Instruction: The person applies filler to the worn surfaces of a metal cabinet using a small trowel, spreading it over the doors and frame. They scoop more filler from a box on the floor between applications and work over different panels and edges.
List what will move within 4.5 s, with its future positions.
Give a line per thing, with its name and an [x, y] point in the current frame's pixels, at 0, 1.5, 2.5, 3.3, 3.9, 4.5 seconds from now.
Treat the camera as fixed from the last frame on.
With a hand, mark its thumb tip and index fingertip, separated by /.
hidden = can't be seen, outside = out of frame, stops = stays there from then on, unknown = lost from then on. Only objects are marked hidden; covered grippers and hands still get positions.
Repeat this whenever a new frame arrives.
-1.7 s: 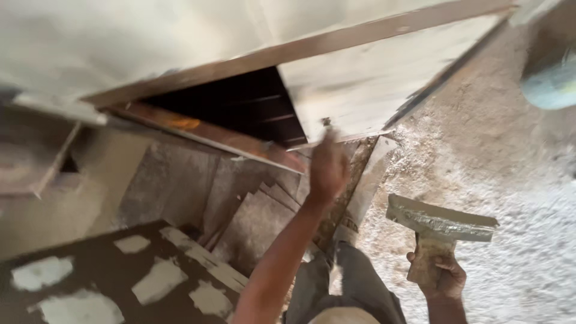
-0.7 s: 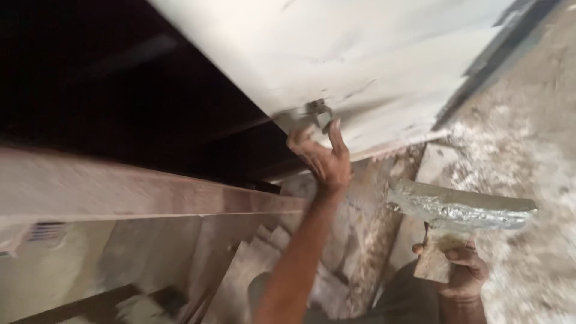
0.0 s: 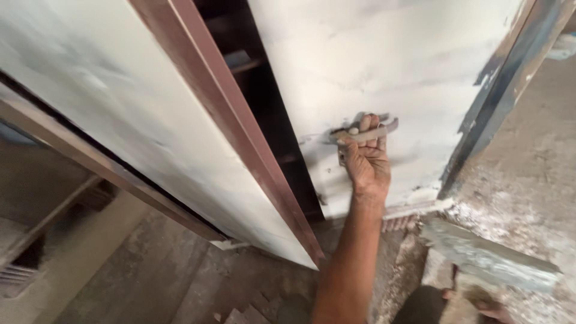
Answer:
wide filler trowel: [486, 263] [501, 235] [541, 229] [513, 184] [504, 192] outside
cabinet door with lock plate: [378, 95] [374, 86] [355, 86] [355, 86] [360, 119] [453, 89]
plain grey cabinet door: [167, 121] [167, 121] [166, 139] [111, 129] stops
metal door handle: [362, 134] [349, 138] [376, 174] [379, 174] hidden hidden
left hand: [345, 137]/[356, 130] [344, 133]/[365, 147] [364, 194]/[308, 188] [370, 162]/[376, 161] [350, 187]/[316, 176] [361, 118]/[374, 102]
right hand: [488, 281]/[475, 257] [484, 250]/[481, 224] [529, 261]/[546, 224] [488, 219]/[510, 182] [471, 234]/[503, 200] [545, 204]/[539, 182]

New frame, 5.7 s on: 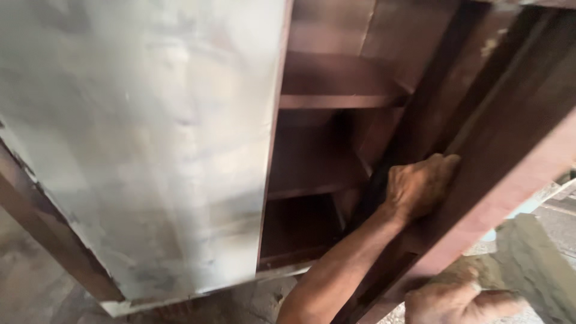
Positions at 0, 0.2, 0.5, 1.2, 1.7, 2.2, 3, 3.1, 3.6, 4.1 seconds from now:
wide filler trowel: [524, 263] [516, 270] [511, 272] [483, 277] [407, 259] [286, 306] outside outside [285, 305] [257, 217]
cabinet door with lock plate: [481, 153] [484, 161] [477, 166] [424, 170] [339, 168] [329, 203] [329, 203] [329, 203] [349, 171] [329, 165]
metal door handle: hidden hidden hidden hidden hidden hidden outside outside [353, 280] [316, 228]
left hand: [454, 161]/[449, 167] [445, 155]/[435, 168] [440, 153]/[431, 169] [403, 155]/[408, 160] [290, 197]/[267, 171] outside outside outside [309, 318]/[307, 281] [277, 241]/[280, 224]
right hand: [471, 278]/[509, 285] [454, 272]/[499, 277] [450, 270]/[499, 280] [424, 271]/[451, 270] [385, 287]/[412, 264] outside/[313, 308] outside outside [339, 290]/[346, 280] [313, 240]/[310, 226]

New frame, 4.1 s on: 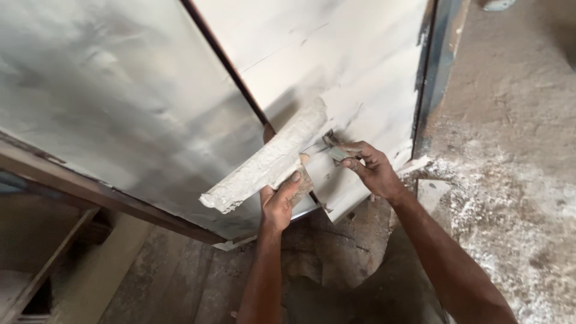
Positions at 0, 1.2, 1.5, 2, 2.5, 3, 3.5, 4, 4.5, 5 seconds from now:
wide filler trowel: [272, 162] [290, 153] [283, 174] [270, 139] [343, 149] [327, 95] outside [308, 16] [303, 64] outside
cabinet door with lock plate: [337, 81] [338, 56] [333, 73] [352, 120] [331, 64] [335, 27] [349, 43] [343, 44] [351, 32] [348, 48]
metal door handle: [340, 153] [336, 139] [332, 134] [433, 234] hidden hidden hidden hidden hidden hidden
left hand: [297, 178]/[298, 161] [310, 171]/[312, 163] [306, 184]/[306, 166] [290, 163]/[290, 154] [349, 177]/[349, 174] [296, 136]/[279, 128] [283, 129]/[280, 126] [283, 130]/[282, 126] [286, 134]/[289, 132] [285, 129]/[286, 129]
right hand: [346, 164]/[340, 151] [344, 145]/[349, 146] [336, 138]/[335, 132] [424, 225]/[423, 207] [383, 184]/[374, 155] [369, 104]/[332, 108] outside/[267, 5] [338, 65]/[297, 43] [318, 88]/[273, 69] [314, 27]/outside

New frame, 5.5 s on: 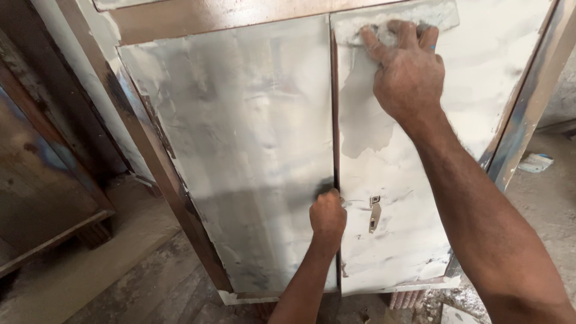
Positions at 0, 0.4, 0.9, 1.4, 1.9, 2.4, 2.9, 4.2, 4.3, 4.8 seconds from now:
wide filler trowel: [396, 25] [386, 37] [389, 134] [397, 160] [387, 78] [390, 224] [379, 243] [371, 305] [371, 299] outside
cabinet door with lock plate: [405, 157] [403, 156] [416, 152] [418, 138] [412, 164] [413, 164] [414, 185] [407, 206] [407, 214] [410, 223]
left hand: [340, 200]/[337, 202] [340, 201]/[340, 202] [339, 224]/[338, 218] [339, 234]/[340, 231] [341, 235]/[342, 232] [342, 237]/[340, 233] [329, 211]/[343, 201] [325, 210]/[344, 198] [331, 219]/[353, 209] [318, 219]/[352, 206]
right hand: [395, 64]/[368, 40] [393, 61]/[366, 45] [396, 166]/[363, 157] [396, 189]/[377, 172] [395, 104]/[367, 89] [396, 257]/[394, 231] [368, 269]/[378, 243] [356, 301]/[384, 300] [353, 298]/[382, 295] outside

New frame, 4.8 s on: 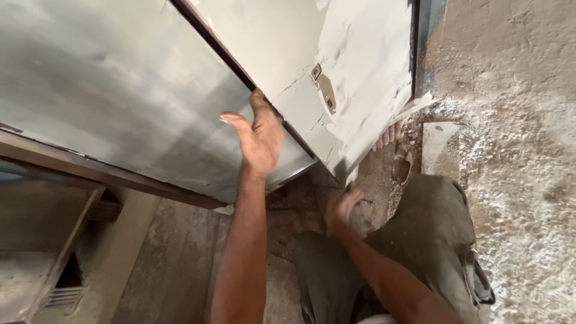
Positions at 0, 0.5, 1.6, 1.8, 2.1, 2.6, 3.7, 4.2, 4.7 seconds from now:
wide filler trowel: [351, 178] [362, 182] [341, 163] [345, 171] [341, 193] [339, 185] outside outside outside
cabinet door with lock plate: [328, 67] [317, 58] [314, 67] [310, 69] [315, 75] [319, 48] outside outside [297, 12]
left hand: [224, 117]/[273, 78] [223, 111]/[274, 72] [205, 109]/[264, 79] [204, 118]/[259, 87] [228, 119]/[251, 84] [201, 107]/[232, 71] [168, 36]/outside [179, 36]/[219, 3] [160, 41]/outside
right hand: [343, 181]/[359, 174] [349, 194]/[351, 170] [343, 174]/[326, 169] [341, 184]/[327, 176] [350, 206]/[337, 190] [336, 182]/[332, 178] outside outside [314, 6]/outside

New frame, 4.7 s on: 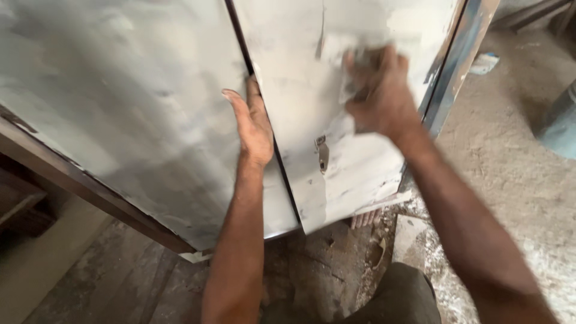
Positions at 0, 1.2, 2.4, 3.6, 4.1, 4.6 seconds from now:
wide filler trowel: [367, 52] [330, 238] outside [302, 257] outside outside
cabinet door with lock plate: [337, 108] [336, 134] [342, 104] [336, 144] [335, 71] [335, 68]
left hand: [221, 96]/[265, 64] [155, 130]/[220, 66] [236, 101]/[265, 74] [190, 126]/[168, 95] [224, 97]/[251, 70] [227, 100]/[249, 78]
right hand: [349, 106]/[343, 58] [309, 247]/[317, 227] [404, 11]/outside [305, 270]/[304, 251] [441, 60]/[429, 2] outside

